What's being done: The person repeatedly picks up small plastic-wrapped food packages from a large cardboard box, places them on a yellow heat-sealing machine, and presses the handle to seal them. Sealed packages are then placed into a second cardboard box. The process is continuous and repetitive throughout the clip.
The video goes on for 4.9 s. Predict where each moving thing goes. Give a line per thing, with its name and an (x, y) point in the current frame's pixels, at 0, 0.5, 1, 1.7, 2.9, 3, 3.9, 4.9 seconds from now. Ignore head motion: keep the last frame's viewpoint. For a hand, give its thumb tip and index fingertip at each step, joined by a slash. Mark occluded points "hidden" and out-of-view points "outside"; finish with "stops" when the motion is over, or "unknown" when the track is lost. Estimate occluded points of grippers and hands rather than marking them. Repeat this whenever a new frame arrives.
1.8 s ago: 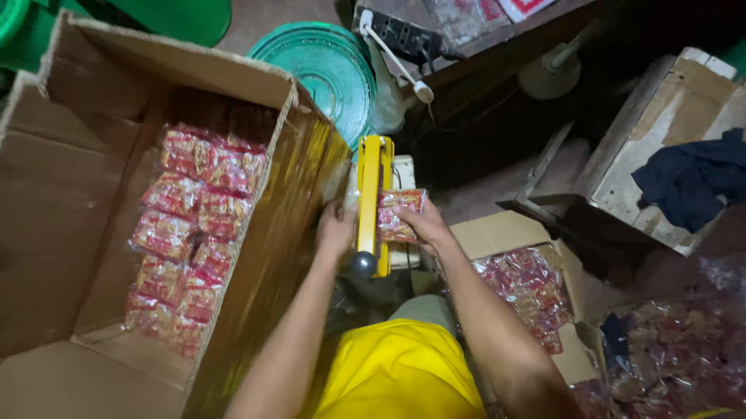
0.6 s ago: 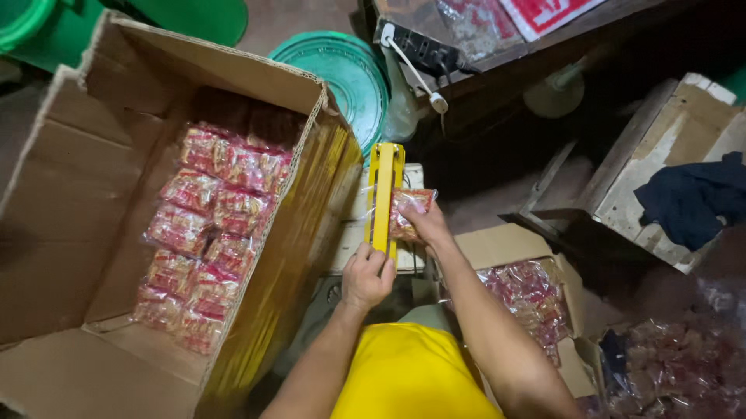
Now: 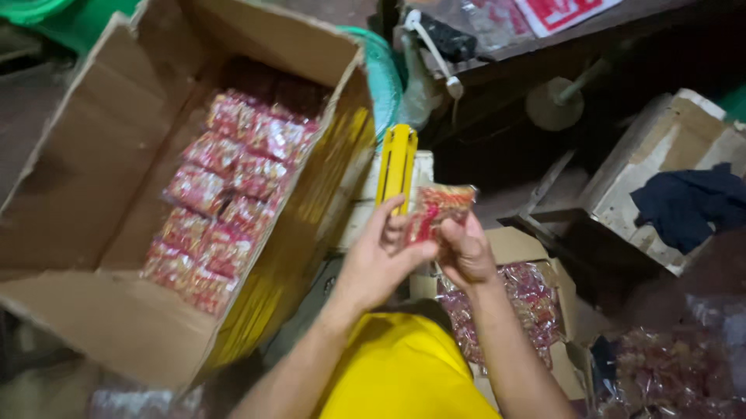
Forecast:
red and clear snack packet: (439, 214) outside hidden hidden hidden hidden hidden hidden
red and clear snack packet: hidden hidden hidden (168, 174) (425, 278) (425, 284) (414, 207) (417, 206)
left hand: (438, 259)/(402, 205) outside (199, 229)/(194, 214) (192, 199)/(152, 172) (413, 270)/(398, 238) (404, 268)/(396, 254) (378, 195)/(366, 188) (403, 249)/(392, 256)
right hand: (442, 221)/(441, 195) (392, 247)/(380, 228) (373, 280)/(364, 267) (360, 290)/(351, 279) (438, 289)/(431, 260) (436, 288)/(429, 261) (417, 200)/(426, 202) (415, 196)/(420, 198)

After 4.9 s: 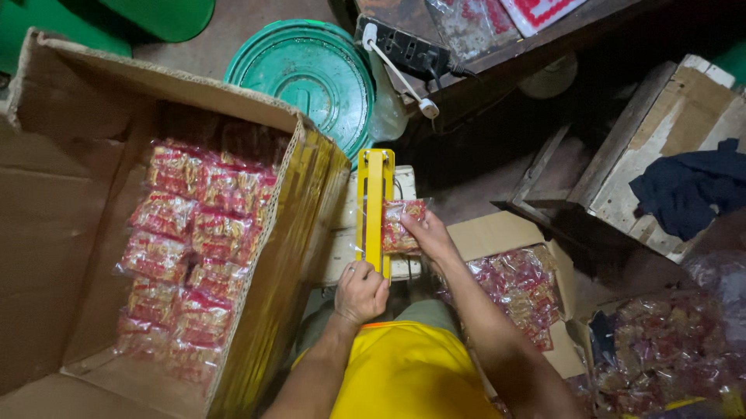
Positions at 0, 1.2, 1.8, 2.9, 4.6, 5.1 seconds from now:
red and clear snack packet: (401, 226) outside hidden hidden (269, 327) (187, 298)
left hand: (390, 285)/(379, 289) outside outside (224, 360)/(237, 347) (270, 334)/(262, 329) (206, 304)/(191, 305)
right hand: (397, 218)/(404, 215) (382, 338)/(357, 289) (370, 319)/(364, 302) (317, 327)/(312, 306) unknown

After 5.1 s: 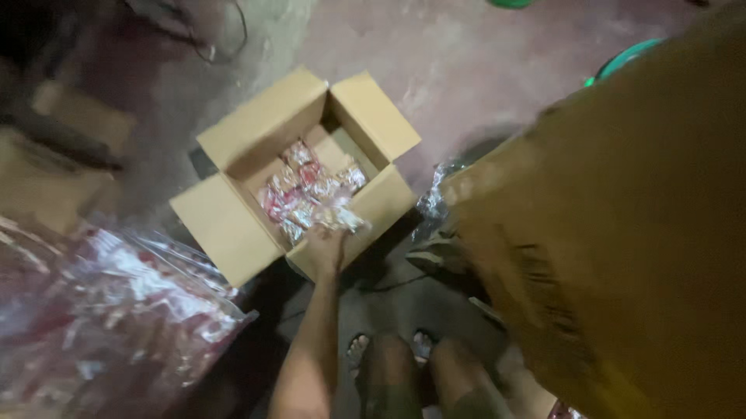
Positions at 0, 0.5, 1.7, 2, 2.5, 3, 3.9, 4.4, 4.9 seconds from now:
red and clear snack packet: hidden hidden (414, 164) (546, 235) (574, 292) (589, 286) (563, 271) (520, 329) (485, 291)
left hand: (352, 231)/(329, 226) (252, 155)/(246, 152) (396, 195)/(396, 168) (559, 266)/(551, 213) (592, 286)/(558, 253) (586, 266)/(568, 237) (572, 265)/(526, 226) (523, 323)/(501, 313) (458, 267)/(445, 260)

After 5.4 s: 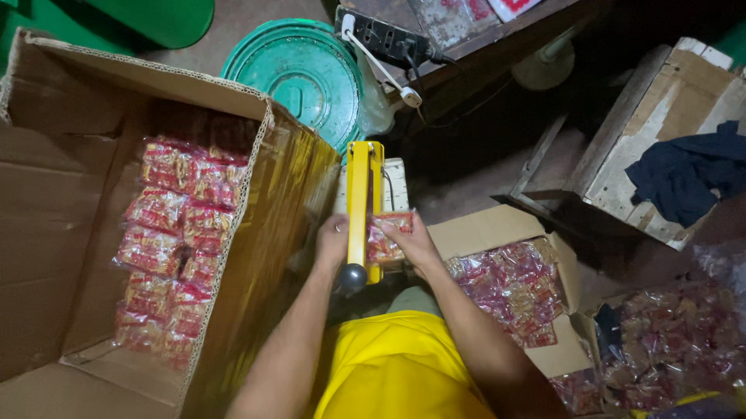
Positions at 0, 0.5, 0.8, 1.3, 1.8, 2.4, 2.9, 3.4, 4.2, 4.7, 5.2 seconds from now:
red and clear snack packet: (388, 236) (391, 218) (390, 218) (393, 220) (392, 218) (426, 225) outside hidden hidden hidden hidden
left hand: (353, 223)/(356, 221) (347, 216)/(338, 216) (384, 272)/(375, 278) (378, 277)/(372, 286) (381, 280)/(371, 285) (393, 287)/(359, 243) outside outside (263, 342)/(266, 326) (276, 239)/(246, 215) (285, 243)/(265, 227)
right hand: (379, 235)/(395, 223) (379, 210)/(396, 204) (384, 210)/(396, 206) (390, 212)/(399, 210) (378, 205)/(391, 206) (431, 225)/(434, 210) (381, 260)/(359, 223) (389, 255)/(377, 238) (398, 275)/(385, 261) stops

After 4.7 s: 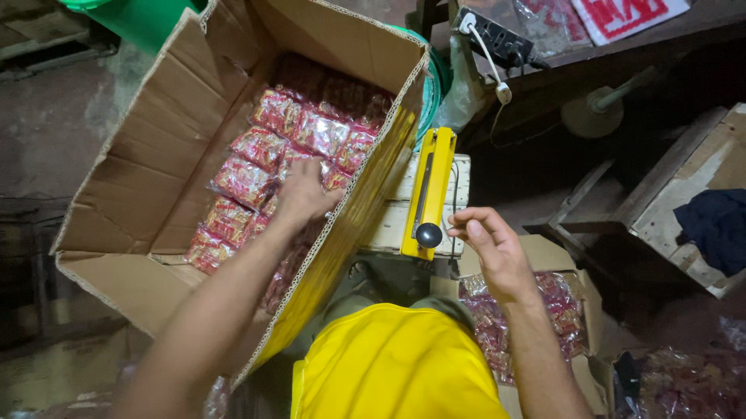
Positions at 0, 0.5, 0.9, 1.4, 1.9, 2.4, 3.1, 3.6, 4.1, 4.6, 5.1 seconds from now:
red and clear snack packet: hidden hidden (280, 153) (484, 253) (467, 291) (445, 243) (455, 209) (454, 212) (456, 204) (484, 218) (11, 293)
left hand: (348, 200)/(324, 174) (354, 205)/(338, 189) (311, 179)/(264, 133) (472, 257)/(455, 211) (448, 287)/(443, 280) (416, 217)/(413, 222) (443, 244)/(430, 256) (440, 246)/(425, 260) (440, 243)/(429, 251) (487, 253)/(442, 193) outside
right hand: (475, 230)/(461, 221) (471, 233)/(458, 225) (440, 242)/(428, 230) (511, 252)/(494, 228) (475, 295)/(475, 273) (439, 249)/(452, 234) (446, 208)/(460, 197) (456, 204)/(460, 204) (437, 198)/(452, 195) (487, 222)/(487, 199) (476, 212)/(464, 203)

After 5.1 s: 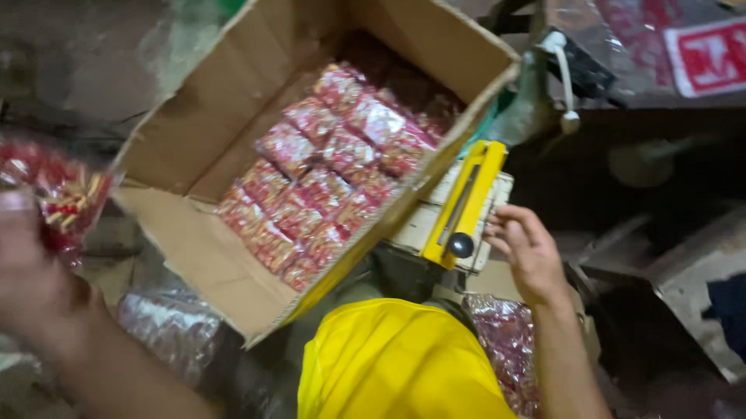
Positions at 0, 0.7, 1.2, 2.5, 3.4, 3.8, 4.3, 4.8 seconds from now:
yellow heat sealer handle with black knob: (479, 199) (479, 199) (479, 199) (479, 199) (479, 199) (493, 188) (477, 196) (478, 198)
red and clear snack packet: hidden hidden hidden (535, 246) (466, 256) (486, 221) stops
left hand: (25, 199)/(22, 184) (170, 102)/(144, 90) (415, 179)/(401, 156) (478, 245)/(481, 232) (436, 226)/(433, 233) (472, 243)/(457, 251) (465, 265)/(447, 271) (462, 268)/(448, 270)
right hand: (512, 232)/(500, 220) (500, 233)/(492, 226) (499, 253)/(491, 240) (540, 271)/(545, 248) (468, 249)/(474, 246) (474, 213)/(483, 211) stops

